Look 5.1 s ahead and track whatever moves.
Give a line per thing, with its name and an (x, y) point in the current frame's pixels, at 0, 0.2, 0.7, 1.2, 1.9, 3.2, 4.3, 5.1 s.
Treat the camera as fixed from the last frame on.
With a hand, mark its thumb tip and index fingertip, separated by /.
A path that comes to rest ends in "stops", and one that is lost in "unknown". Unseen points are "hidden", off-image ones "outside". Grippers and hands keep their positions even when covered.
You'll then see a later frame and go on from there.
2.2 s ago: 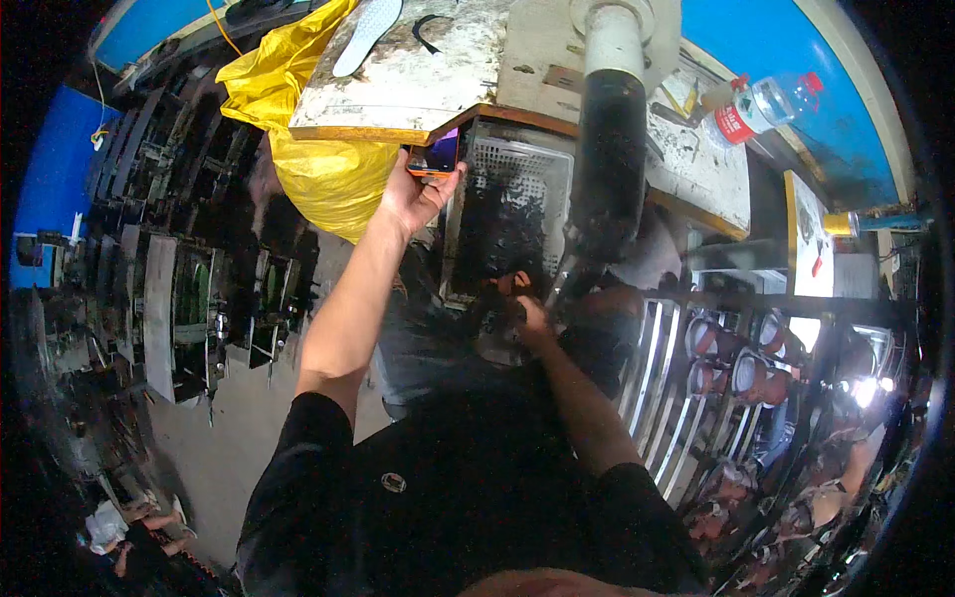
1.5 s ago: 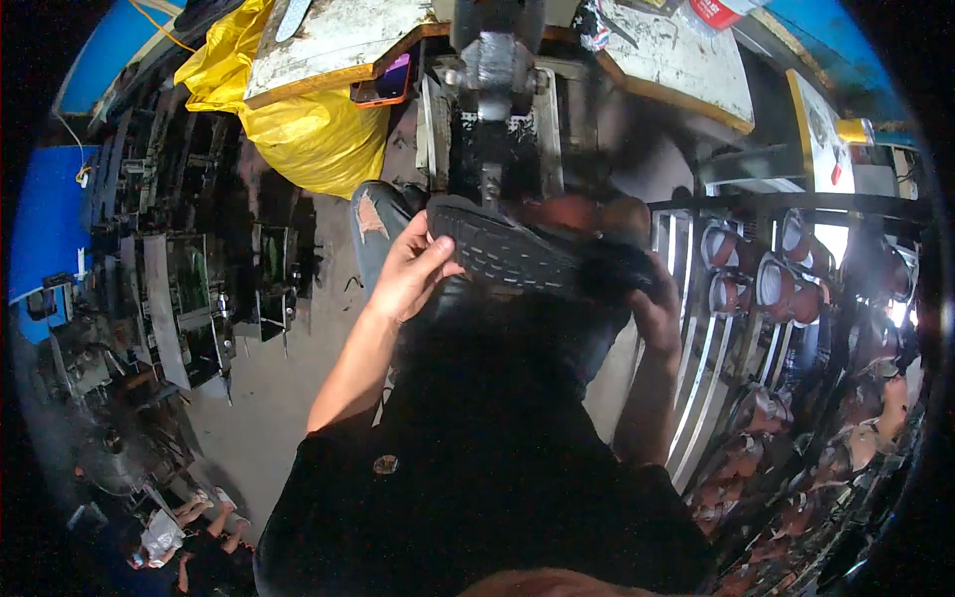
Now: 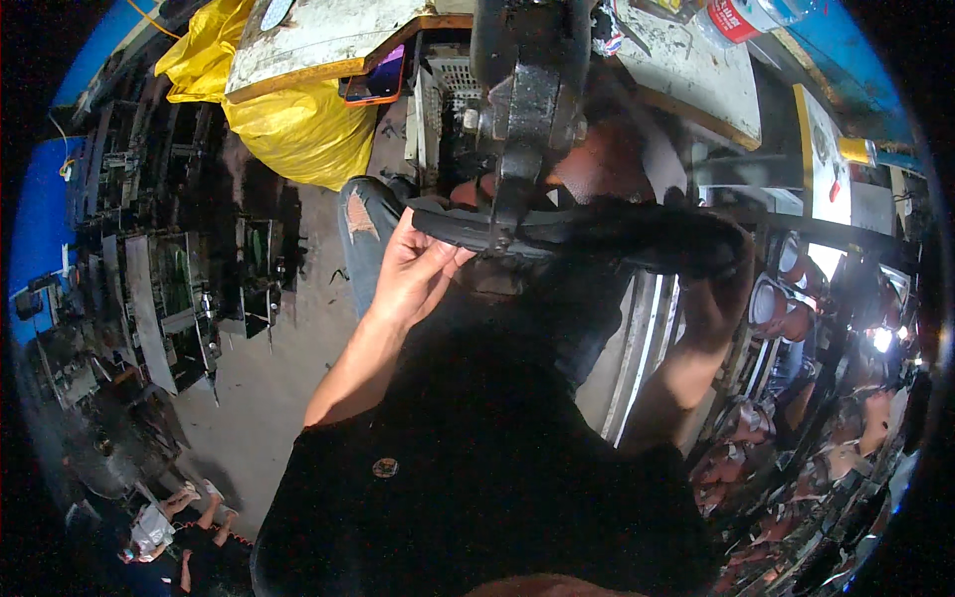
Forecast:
brown leather sandal with black sole: (575, 221) (582, 223) (615, 247) (607, 235) (564, 221) (445, 242) (575, 228) (573, 225)
left hand: (448, 243)/(443, 208) (457, 243)/(451, 208) (481, 260)/(474, 209) (470, 250)/(460, 197) (433, 244)/(431, 208) (362, 258)/(367, 241) (443, 245)/(442, 217) (441, 244)/(442, 219)
right hand: (686, 278)/(716, 217) (694, 284)/(723, 219) (723, 323)/(750, 251) (698, 297)/(734, 235) (666, 288)/(703, 226) (515, 242)/(525, 212) (661, 299)/(695, 228) (656, 287)/(694, 218)

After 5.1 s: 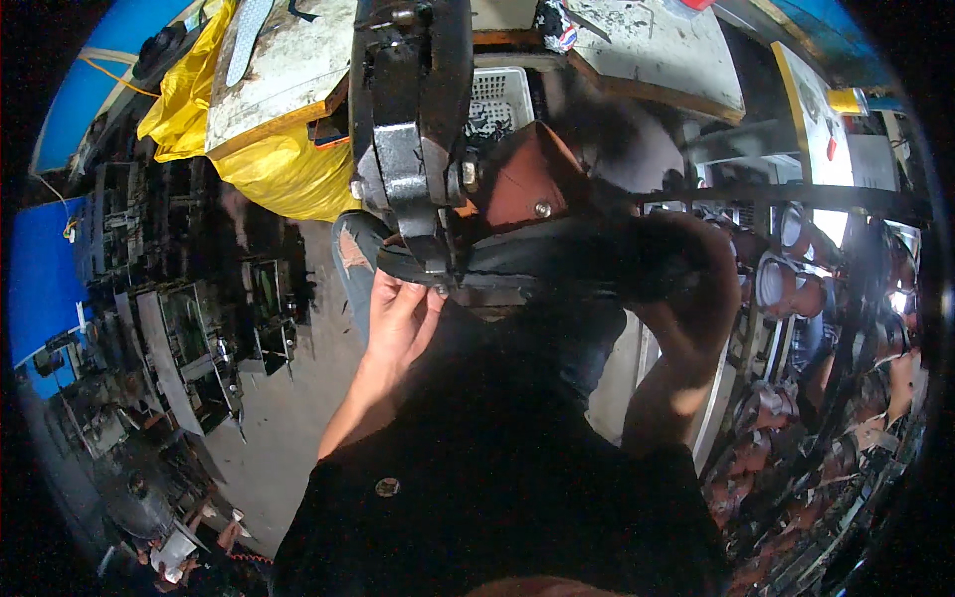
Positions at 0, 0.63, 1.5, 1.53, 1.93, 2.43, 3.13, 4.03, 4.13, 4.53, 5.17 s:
brown leather sandal with black sole: (540, 243) (449, 238) (468, 251) (476, 252) (539, 254) (542, 244) (483, 245) (408, 241) (412, 241) (429, 240) (462, 253)
left hand: (418, 277)/(417, 252) (354, 286)/(339, 249) (378, 282)/(349, 246) (388, 282)/(357, 243) (425, 281)/(404, 237) (422, 276)/(401, 231) (378, 279)/(350, 239) (326, 290)/(296, 258) (329, 289)/(293, 256) (425, 291)/(390, 221) (421, 281)/(384, 208)
right hand: (632, 299)/(666, 217) (571, 271)/(600, 200) (579, 284)/(610, 219) (591, 287)/(624, 221) (641, 318)/(678, 239) (629, 314)/(663, 230) (583, 290)/(614, 213) (476, 285)/(504, 213) (472, 285)/(499, 217) (470, 282)/(493, 217) (546, 295)/(570, 229)

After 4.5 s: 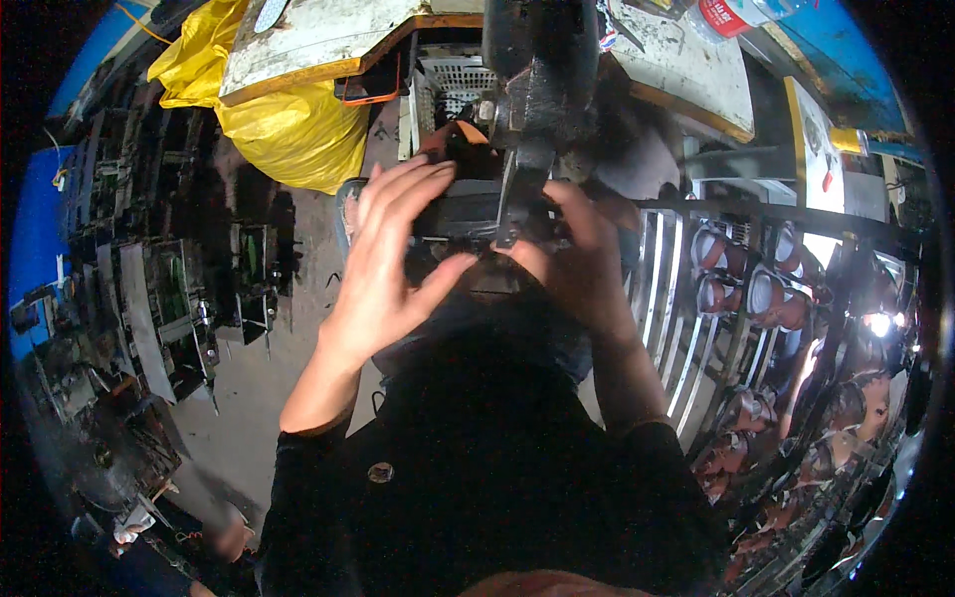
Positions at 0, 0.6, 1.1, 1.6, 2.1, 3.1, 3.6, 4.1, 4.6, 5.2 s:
brown leather sandal with black sole: (470, 201) (504, 218) (499, 214) (463, 202) (482, 211) (505, 230) (520, 227) (554, 213) (555, 237) (587, 252)
left hand: (458, 253)/(440, 174) (455, 242)/(433, 161) (428, 239)/(402, 192) (408, 233)/(385, 191) (467, 245)/(461, 173) (478, 257)/(457, 203) (489, 258)/(462, 205) (485, 253)/(461, 194) (488, 267)/(477, 225) (481, 280)/(460, 212)
right hand: (502, 250)/(533, 190) (576, 270)/(607, 210) (549, 257)/(578, 195) (507, 249)/(535, 193) (508, 248)/(541, 190) (512, 268)/(556, 199) (566, 264)/(579, 228) (659, 259)/(670, 199) (637, 279)/(636, 253) (681, 308)/(691, 269)

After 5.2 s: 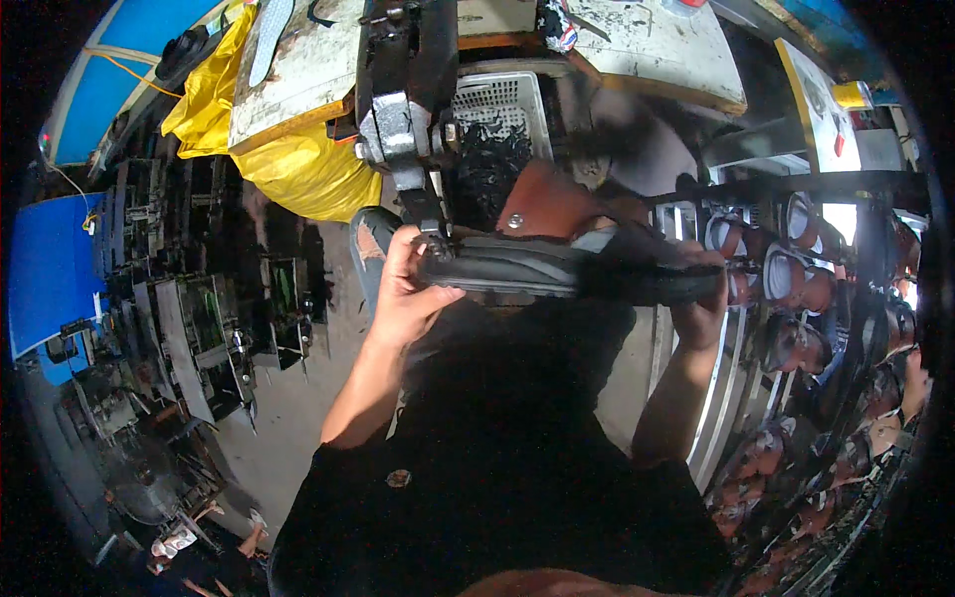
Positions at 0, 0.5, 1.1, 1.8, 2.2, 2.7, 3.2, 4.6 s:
brown leather sandal with black sole: (564, 254) (501, 243) (442, 222) (438, 225) (474, 235) (483, 236) (541, 229) (418, 234)
left hand: (463, 293)/(435, 231) (397, 284)/(371, 226) (361, 256)/(347, 211) (442, 267)/(433, 231) (467, 273)/(459, 239) (452, 280)/(440, 215) (464, 273)/(447, 212) (334, 265)/(309, 217)
right hand: (677, 301)/(686, 258) (625, 270)/(622, 223) (536, 256)/(533, 214) (479, 263)/(480, 232) (498, 271)/(499, 232) (520, 267)/(550, 204) (630, 255)/(638, 201) (509, 283)/(523, 230)

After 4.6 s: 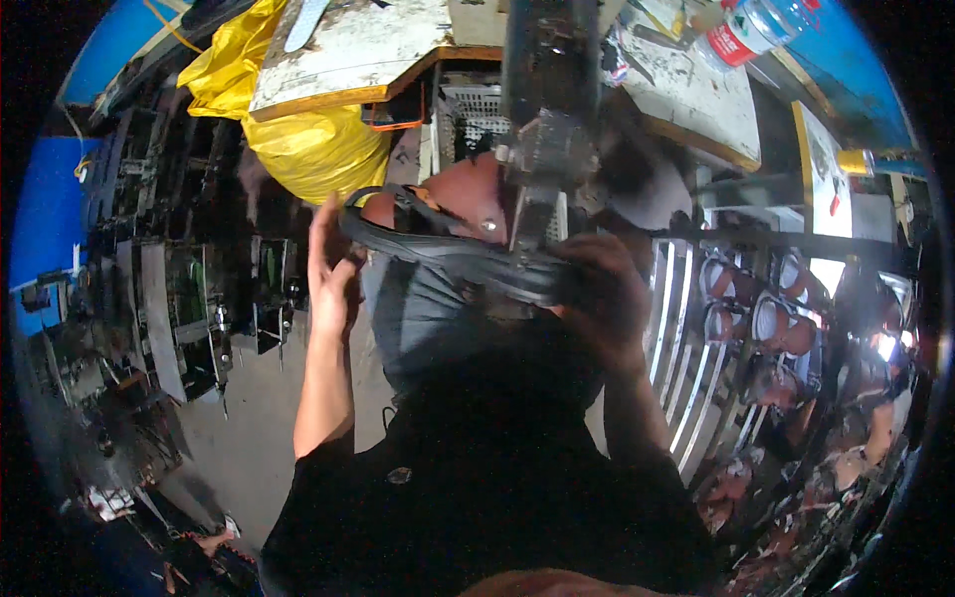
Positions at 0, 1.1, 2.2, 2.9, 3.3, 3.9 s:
brown leather sandal with black sole: (463, 239) (532, 256) (575, 235) (596, 251) (561, 239) (613, 261)
left hand: (362, 256)/(339, 200) (501, 295)/(483, 244) (484, 264)/(464, 208) (475, 262)/(462, 215) (459, 259)/(446, 215) (508, 281)/(496, 225)
right hand: (548, 301)/(571, 253) (580, 289)/(596, 245) (631, 281)/(657, 236) (667, 311)/(696, 248) (642, 294)/(672, 235) (689, 311)/(723, 267)

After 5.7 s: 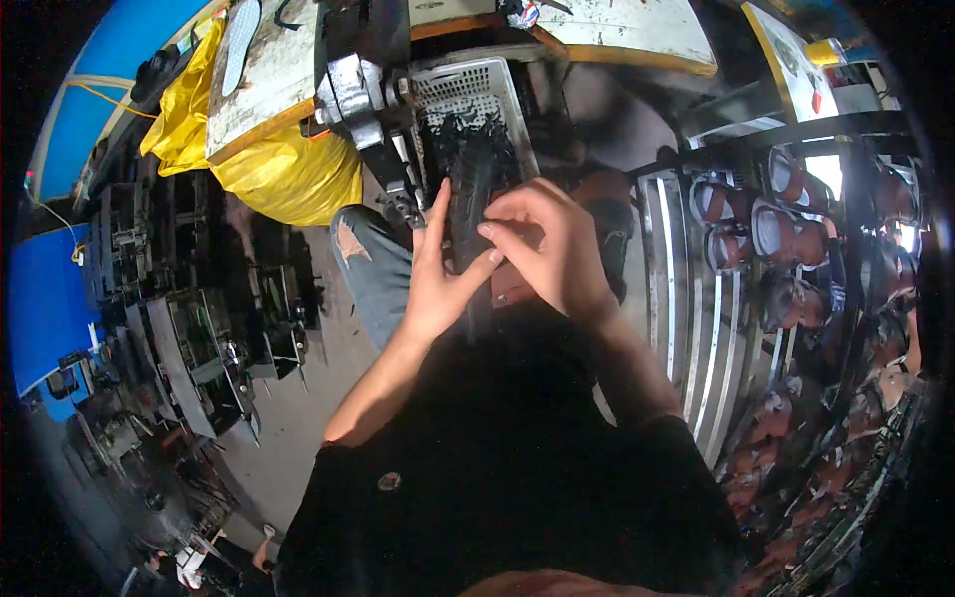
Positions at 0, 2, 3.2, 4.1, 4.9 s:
brown leather sandal with black sole: (475, 231) (460, 236) (506, 256) (530, 240) (571, 255)
left hand: (496, 255)/(444, 185) (320, 243)/(392, 211) (471, 349)/(451, 274) (458, 299)/(451, 257) (477, 231)/(514, 241)
right hand: (493, 228)/(500, 218) (561, 238)/(563, 197) (643, 149)/(557, 100) (648, 151)/(590, 118) (670, 349)/(693, 298)

